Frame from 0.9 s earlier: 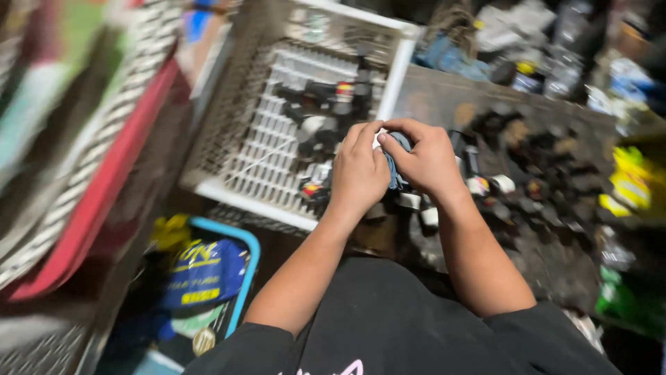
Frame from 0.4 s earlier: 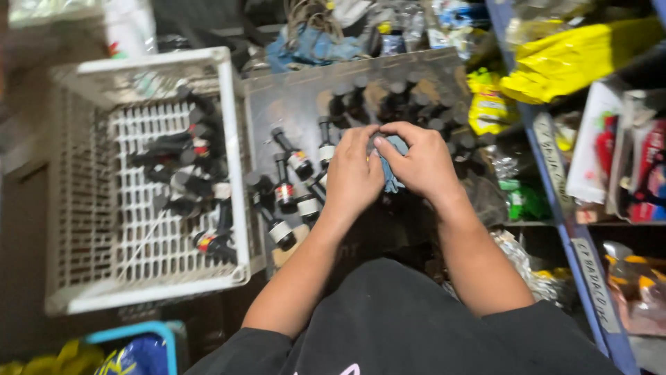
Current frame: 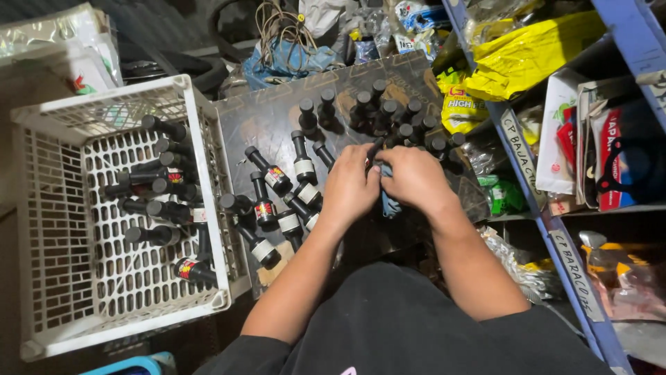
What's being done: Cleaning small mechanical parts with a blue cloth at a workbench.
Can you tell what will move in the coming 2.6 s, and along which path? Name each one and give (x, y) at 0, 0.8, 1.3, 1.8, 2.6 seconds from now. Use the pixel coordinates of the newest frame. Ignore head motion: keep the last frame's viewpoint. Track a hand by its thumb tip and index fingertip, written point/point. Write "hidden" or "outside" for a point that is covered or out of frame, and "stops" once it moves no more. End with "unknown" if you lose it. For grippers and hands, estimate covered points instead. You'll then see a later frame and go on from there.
blue cloth: (387, 190) (386, 172) (301, 169) (259, 161) (225, 163)
small black bottle with white label: (373, 155) (370, 152) (300, 136) (253, 182) (204, 197)
left hand: (374, 172)/(373, 148) (364, 155)/(369, 135) (296, 151)/(293, 119) (244, 175)/(231, 129) (163, 213)/(186, 141)
right hand: (382, 178)/(383, 165) (375, 150)/(382, 139) (298, 180)/(309, 116) (253, 169)/(262, 143) (236, 181)/(225, 164)

